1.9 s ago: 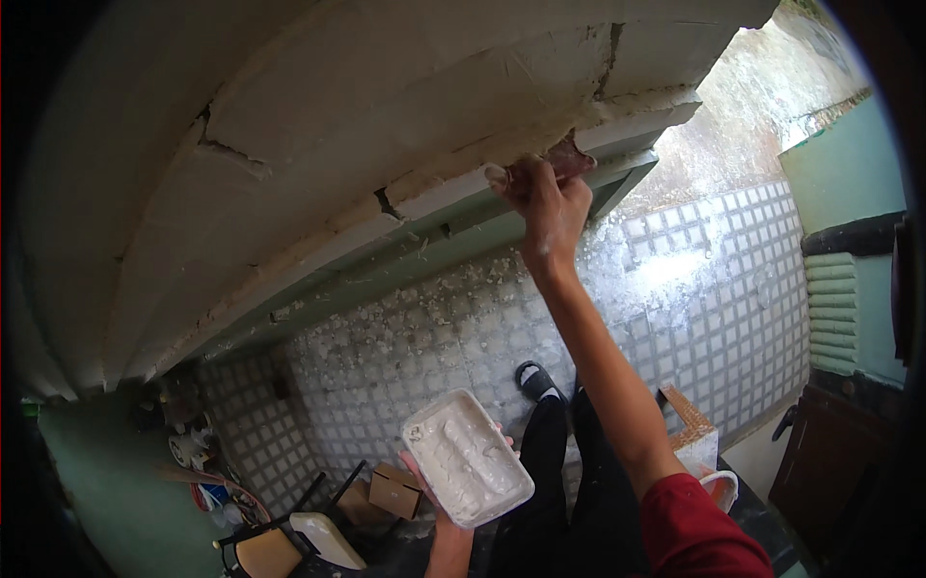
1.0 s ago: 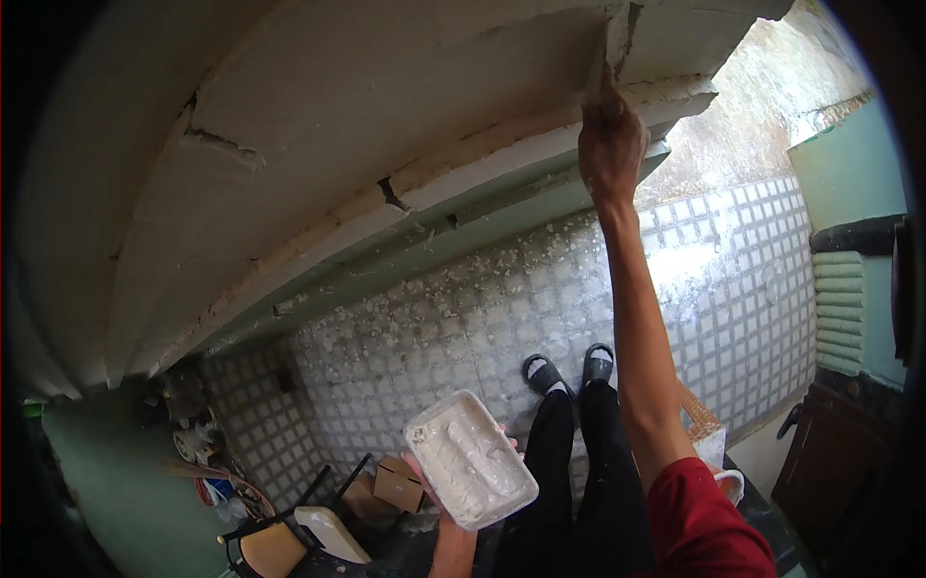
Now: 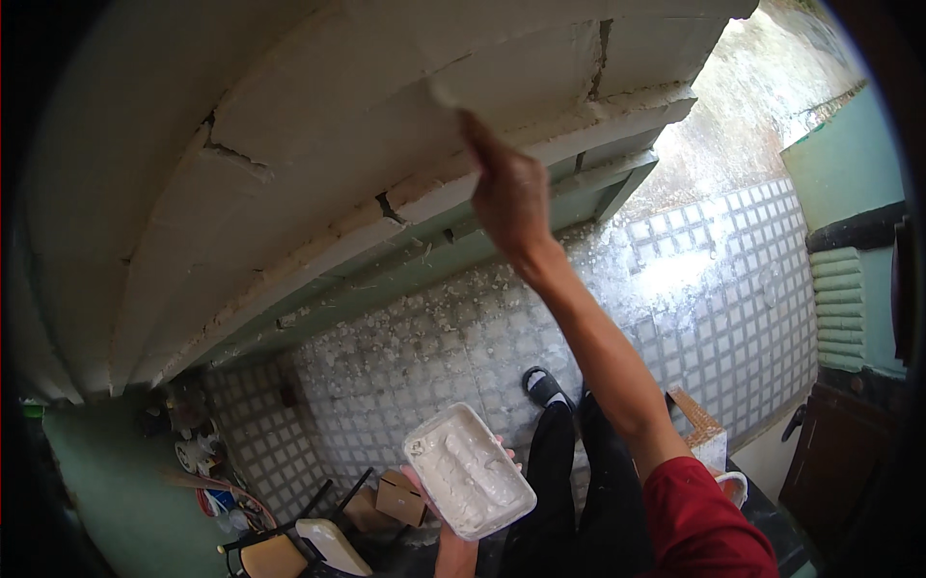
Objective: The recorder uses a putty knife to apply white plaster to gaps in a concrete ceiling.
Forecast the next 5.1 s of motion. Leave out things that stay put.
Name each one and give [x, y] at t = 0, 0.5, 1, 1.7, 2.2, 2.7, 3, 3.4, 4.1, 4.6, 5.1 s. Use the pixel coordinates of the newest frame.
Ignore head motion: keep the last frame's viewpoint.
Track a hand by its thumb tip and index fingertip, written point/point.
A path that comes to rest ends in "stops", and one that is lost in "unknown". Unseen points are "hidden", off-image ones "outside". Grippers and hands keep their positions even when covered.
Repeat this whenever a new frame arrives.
putty knife with red handle: [463, 116] [437, 110] [471, 95] [430, 107] [454, 123] [452, 123] [425, 102] [467, 163] [491, 173] [472, 148] [423, 126]
white plastic plaster tray: [469, 471] [467, 480] [481, 487] [436, 500] [415, 499] [445, 504] stops
left hand: [398, 472]/[465, 427] [398, 483]/[463, 438] [407, 495]/[476, 446] [374, 502]/[433, 461] [356, 499]/[408, 462] [384, 506]/[437, 466] [384, 509]/[436, 470] [384, 509]/[438, 471] [380, 513]/[440, 475] [378, 512]/[433, 472] [381, 507]/[437, 465]
right hand: [490, 143]/[469, 105] [467, 133]/[438, 86] [485, 123]/[459, 74] [438, 130]/[412, 94] [452, 145]/[433, 121] [453, 147]/[432, 118] [437, 136]/[413, 107] [470, 183]/[447, 155] [505, 172]/[494, 176] [457, 141]/[446, 156] [410, 151]/[396, 168]

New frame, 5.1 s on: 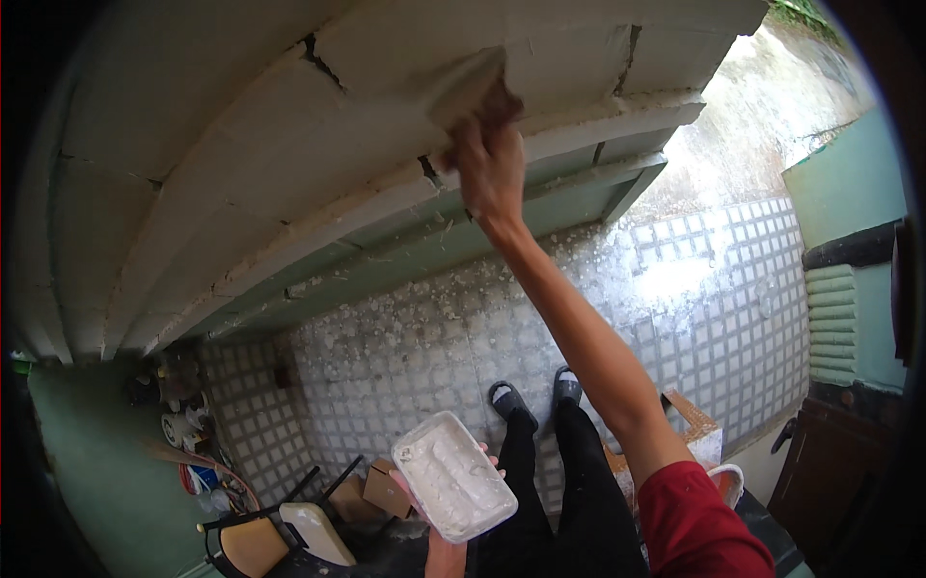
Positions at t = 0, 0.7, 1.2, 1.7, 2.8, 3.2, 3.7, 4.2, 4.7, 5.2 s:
putty knife with red handle: [479, 95] [528, 128] [575, 97] [419, 114] [502, 101] [551, 94] [417, 141] [440, 170] [568, 395] [467, 533]
white plastic plaster tray: [453, 475] [461, 476] [453, 480] [443, 484] [446, 488] [447, 489] [445, 490] [446, 496] [465, 465] [410, 516]
left hand: [388, 475]/[450, 433] [392, 474]/[456, 434] [388, 479]/[451, 438] [380, 485]/[439, 442] [382, 490]/[442, 447] [382, 490]/[443, 447] [381, 494]/[440, 450] [378, 504]/[435, 454] [362, 472]/[430, 404] [286, 490]/[386, 429]
right hand: [467, 113]/[448, 130] [516, 114]/[499, 120] [561, 117]/[559, 119] [455, 139]/[432, 90] [509, 141]/[490, 95] [559, 134]/[547, 85] [454, 163]/[420, 125] [469, 193]/[446, 153] [613, 379]/[581, 350] [475, 548]/[495, 502]

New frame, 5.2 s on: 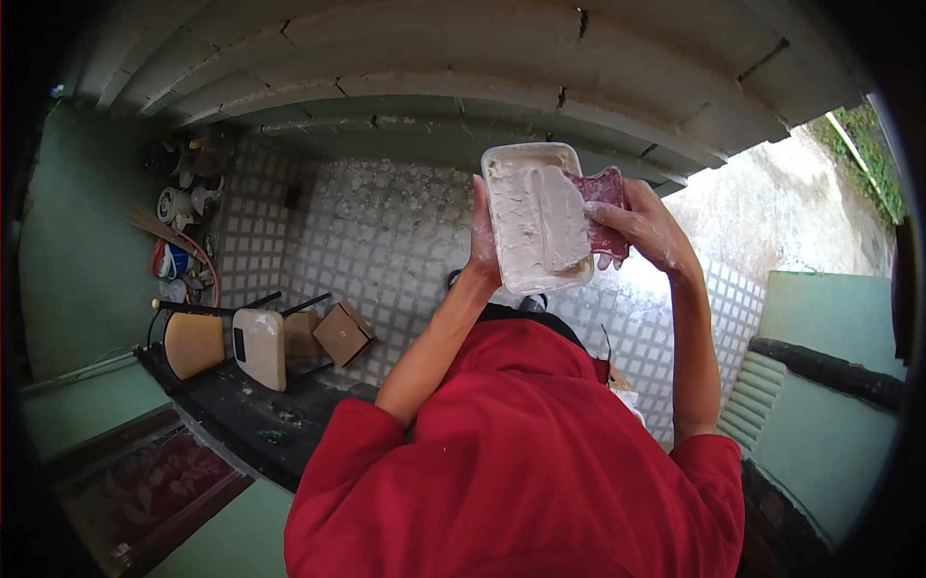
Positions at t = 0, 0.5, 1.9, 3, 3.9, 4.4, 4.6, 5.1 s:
putty knife with red handle: [577, 217] [471, 203] [525, 201] [586, 177] [539, 194] [550, 183] [572, 154] [565, 103]
white plastic plaster tray: [532, 217] [459, 195] [493, 196] [543, 173] [534, 186] [533, 175] [506, 181] [431, 243]
left hand: [465, 174]/[548, 166] [399, 154]/[478, 151] [443, 145]/[518, 156] [490, 125]/[559, 134] [492, 132]/[555, 155] [494, 124]/[554, 145] [468, 137]/[529, 147] [382, 236]/[429, 216]
right hand: [593, 209]/[592, 209] [479, 198]/[477, 189] [542, 200]/[536, 187] [598, 168]/[593, 171] [545, 188]/[539, 178] [570, 177]/[563, 168] [594, 169]/[579, 158] [563, 106]/[560, 102]

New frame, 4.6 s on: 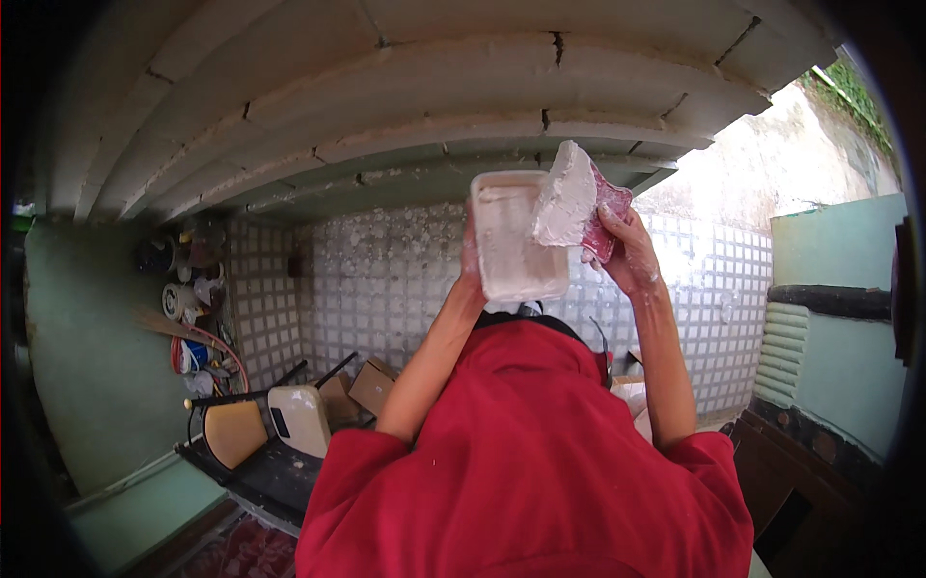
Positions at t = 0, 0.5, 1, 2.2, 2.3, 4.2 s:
putty knife with red handle: [580, 202] [549, 129] [546, 93] [543, 88] [543, 88] [520, 91]
white plastic plaster tray: [518, 236] [455, 305] hidden hidden hidden hidden
left hand: [471, 200]/[532, 194] [405, 309]/[446, 280] unknown
right hand: [606, 215]/[587, 204] [549, 133]/[544, 129] [543, 94]/[537, 94] [539, 108]/[542, 89] [539, 109]/[540, 90] [522, 109]/[525, 87]

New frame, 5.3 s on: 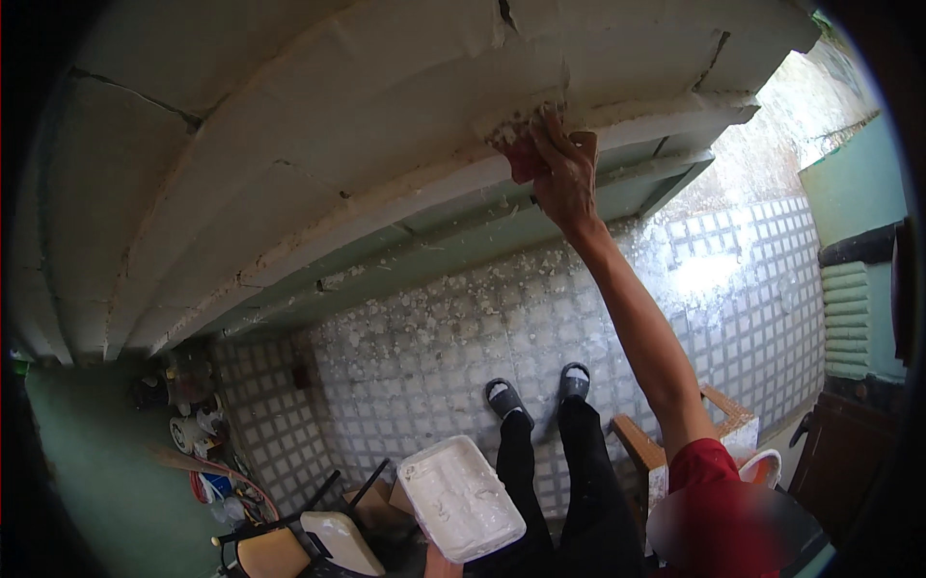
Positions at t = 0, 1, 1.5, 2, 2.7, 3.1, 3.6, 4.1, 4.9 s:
putty knife with red handle: [528, 140] [429, 133] [388, 141] [402, 148] [438, 169] [439, 146] [601, 97] [448, 115] [440, 110]
white plastic plaster tray: [460, 497] [428, 502] hidden hidden [397, 495] [402, 491] [436, 489] [432, 487] [411, 492]
left hand: [417, 486]/[461, 461] [390, 489]/[429, 466] unknown
right hand: [536, 157]/[531, 119] [455, 159]/[432, 123] [416, 168]/[394, 128] [429, 173]/[396, 146] [457, 185]/[429, 156] [469, 167]/[439, 134] [600, 118]/[609, 87] [460, 143]/[442, 107] [447, 128]/[431, 88]

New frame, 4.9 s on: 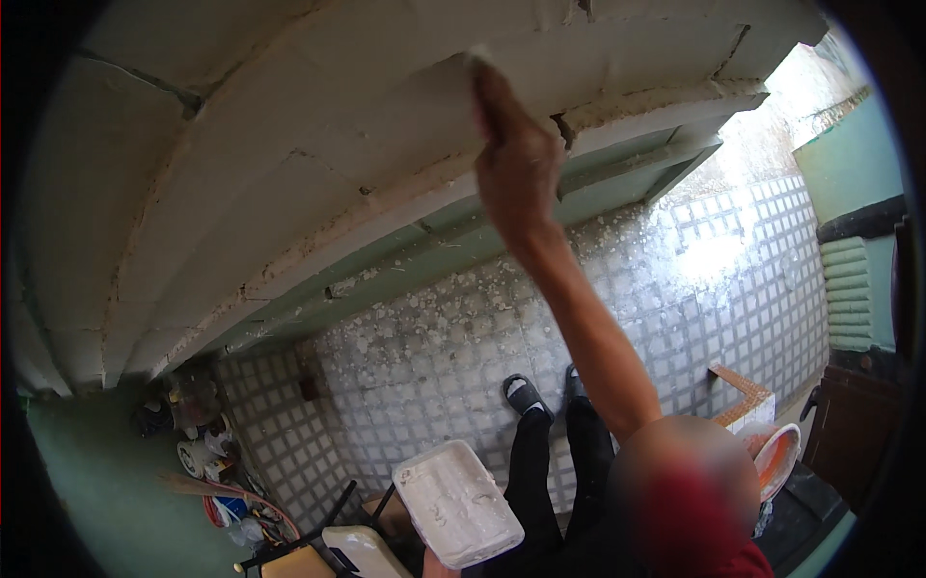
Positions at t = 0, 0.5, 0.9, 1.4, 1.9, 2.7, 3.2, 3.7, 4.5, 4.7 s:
putty knife with red handle: [485, 90] [590, 66] [370, 151] [585, 95] [401, 174] [410, 157] [489, 170] [516, 155] [452, 149] [423, 166]
white plastic plaster tray: [457, 503] [458, 506] [454, 510] [468, 509] [468, 510] [481, 514] [440, 524] [404, 524] [420, 531] [424, 533]
left hand: [399, 504]/[457, 462] [396, 504]/[455, 463] [404, 501]/[451, 470] [430, 495]/[475, 473] [434, 496]/[476, 477] [434, 508]/[481, 477] [405, 513]/[453, 494] [365, 514]/[407, 487] unknown
right hand: [491, 110]/[476, 65] [582, 101]/[578, 55] [392, 170]/[371, 131] [595, 116]/[593, 77] [432, 193]/[407, 159] [440, 181]/[420, 140] [466, 161]/[468, 150] [466, 153]/[478, 133] [418, 169]/[428, 143] [401, 169]/[404, 161]

